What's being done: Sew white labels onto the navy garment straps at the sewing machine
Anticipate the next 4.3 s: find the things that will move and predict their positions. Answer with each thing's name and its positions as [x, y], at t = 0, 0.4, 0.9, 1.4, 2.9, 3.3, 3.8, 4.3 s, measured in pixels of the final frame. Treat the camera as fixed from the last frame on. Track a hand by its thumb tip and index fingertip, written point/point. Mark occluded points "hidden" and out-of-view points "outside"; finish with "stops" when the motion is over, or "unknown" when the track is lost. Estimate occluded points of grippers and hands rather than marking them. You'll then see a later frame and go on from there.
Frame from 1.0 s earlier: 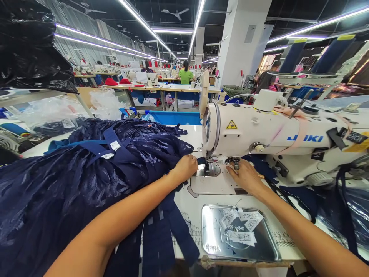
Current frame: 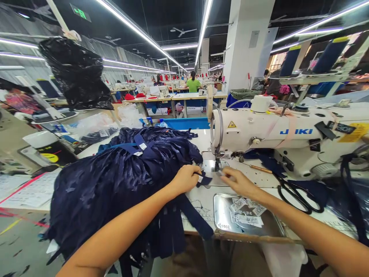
left hand: [196, 178]/[201, 181] [195, 181]/[197, 183] [195, 185]/[196, 189] [196, 187]/[194, 191] [197, 187]/[194, 192] [190, 188]/[190, 187] [196, 192]/[196, 192] [198, 192]/[200, 197]
right hand: [221, 177]/[229, 182] [218, 180]/[216, 184] [212, 174]/[213, 177] [210, 176]/[213, 181] [198, 184]/[206, 197] [201, 182]/[208, 196] stops

